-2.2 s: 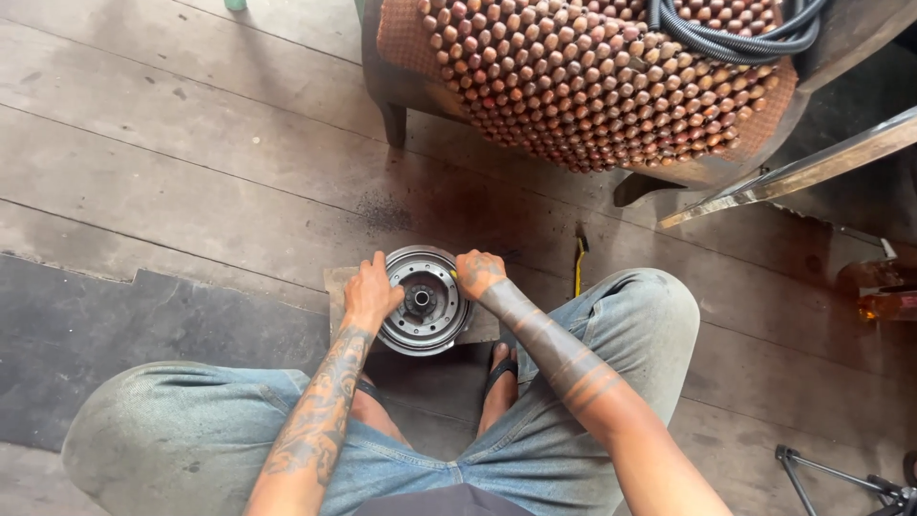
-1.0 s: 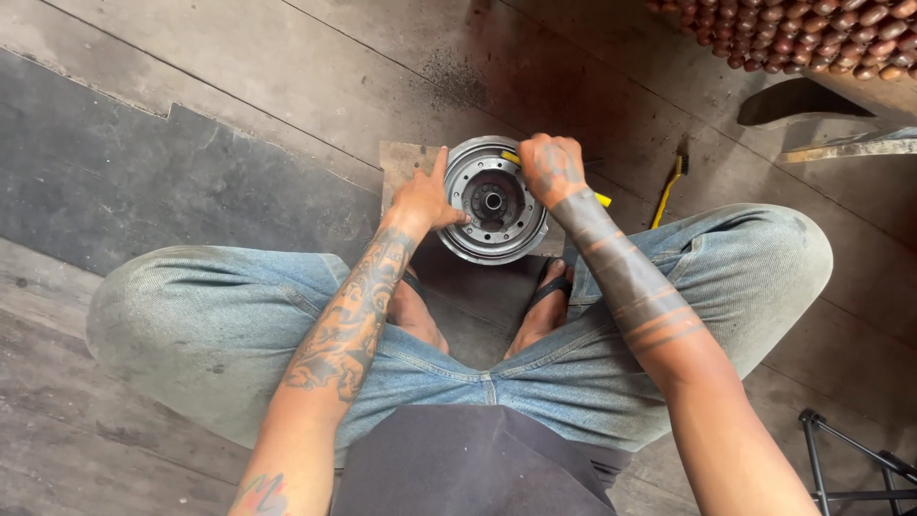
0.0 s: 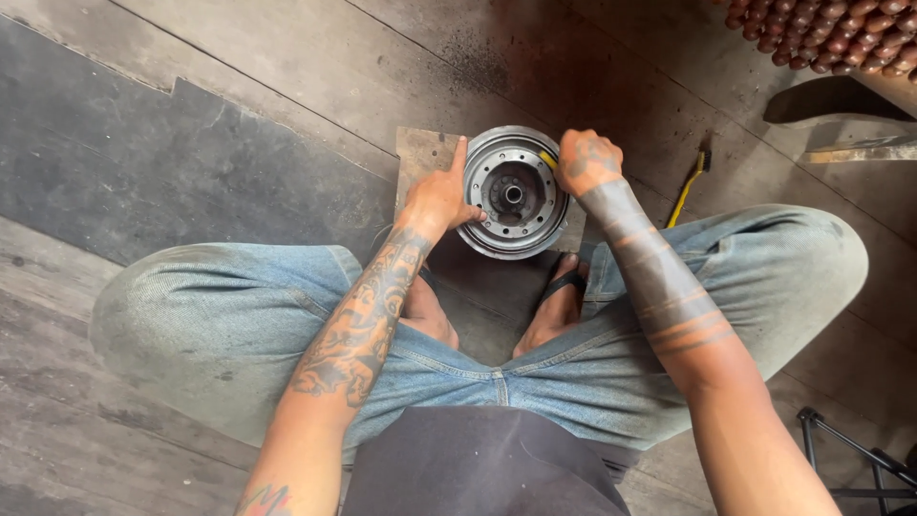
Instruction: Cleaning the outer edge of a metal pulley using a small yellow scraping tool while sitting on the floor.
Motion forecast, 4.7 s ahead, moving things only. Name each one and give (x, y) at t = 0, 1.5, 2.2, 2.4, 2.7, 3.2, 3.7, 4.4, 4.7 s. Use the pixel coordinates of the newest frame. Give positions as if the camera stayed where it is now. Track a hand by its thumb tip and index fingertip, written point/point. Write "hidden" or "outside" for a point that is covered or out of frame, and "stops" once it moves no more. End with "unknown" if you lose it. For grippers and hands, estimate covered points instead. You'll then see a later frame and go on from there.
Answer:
yellow-handled scraping brush: (576, 183) (580, 175) (580, 169) (578, 169) (584, 164) (579, 166) (609, 156) (598, 160) (564, 161)
right hand: (567, 163)/(572, 163) (548, 171)/(559, 164) (543, 168)/(555, 162) (544, 169)/(553, 162) (543, 168)/(551, 162) (541, 169)/(548, 162) (586, 142)/(590, 141) (562, 157)/(567, 151) (534, 163)/(535, 153)

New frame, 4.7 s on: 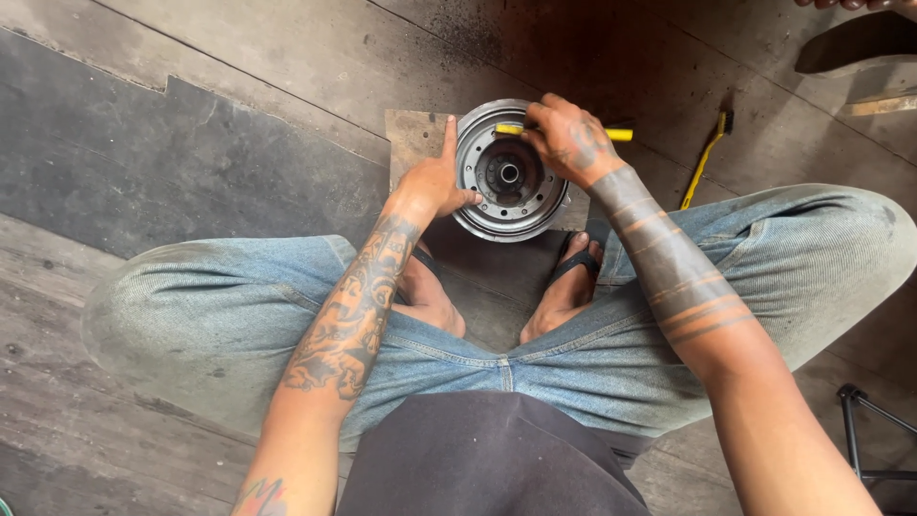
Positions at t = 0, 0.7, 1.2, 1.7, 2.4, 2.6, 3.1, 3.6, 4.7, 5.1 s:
yellow-handled scraping brush: (563, 132) (561, 129) (546, 125) (550, 123) (549, 120) (550, 122) (548, 124) (561, 121) (555, 124) (531, 148)
right hand: (531, 136)/(532, 125) (526, 133)/(530, 127) (511, 137)/(518, 132) (515, 137)/(518, 130) (513, 137)/(515, 129) (517, 137)/(518, 130) (516, 137)/(518, 131) (526, 131)/(529, 125) (511, 143)/(518, 137) (501, 155)/(508, 153)

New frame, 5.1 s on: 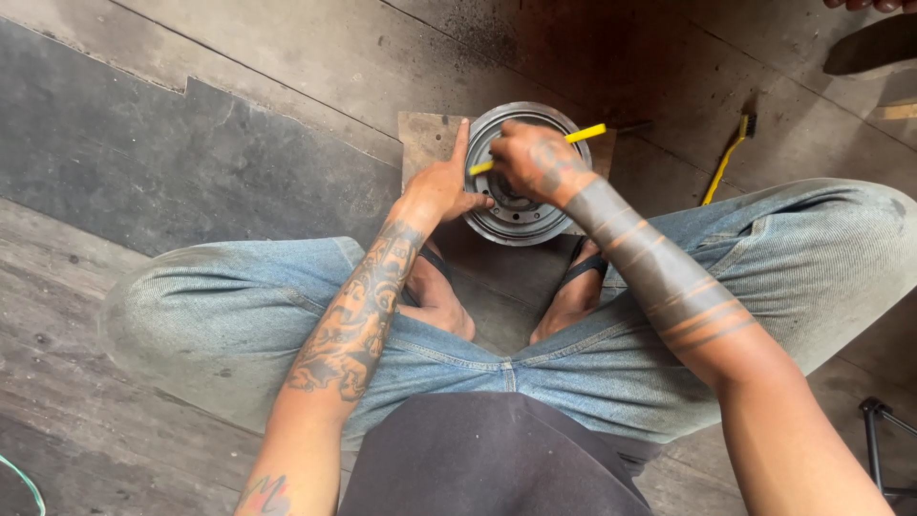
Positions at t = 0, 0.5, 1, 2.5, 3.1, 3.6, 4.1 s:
yellow-handled scraping brush: (537, 149) (594, 116) (571, 121) (528, 106) (607, 162) (604, 112) (577, 84)
left hand: (485, 205)/(460, 120) (484, 204)/(460, 120) (484, 205)/(461, 119) (477, 212)/(465, 121) (473, 212)/(458, 128) (465, 197)/(450, 150) (461, 199)/(458, 167)
right hand: (508, 156)/(515, 154) (554, 115)/(560, 119) (536, 121)/(538, 118) (518, 131)/(509, 133) (603, 147)/(593, 153) (586, 117)/(575, 110) (553, 96)/(545, 92)

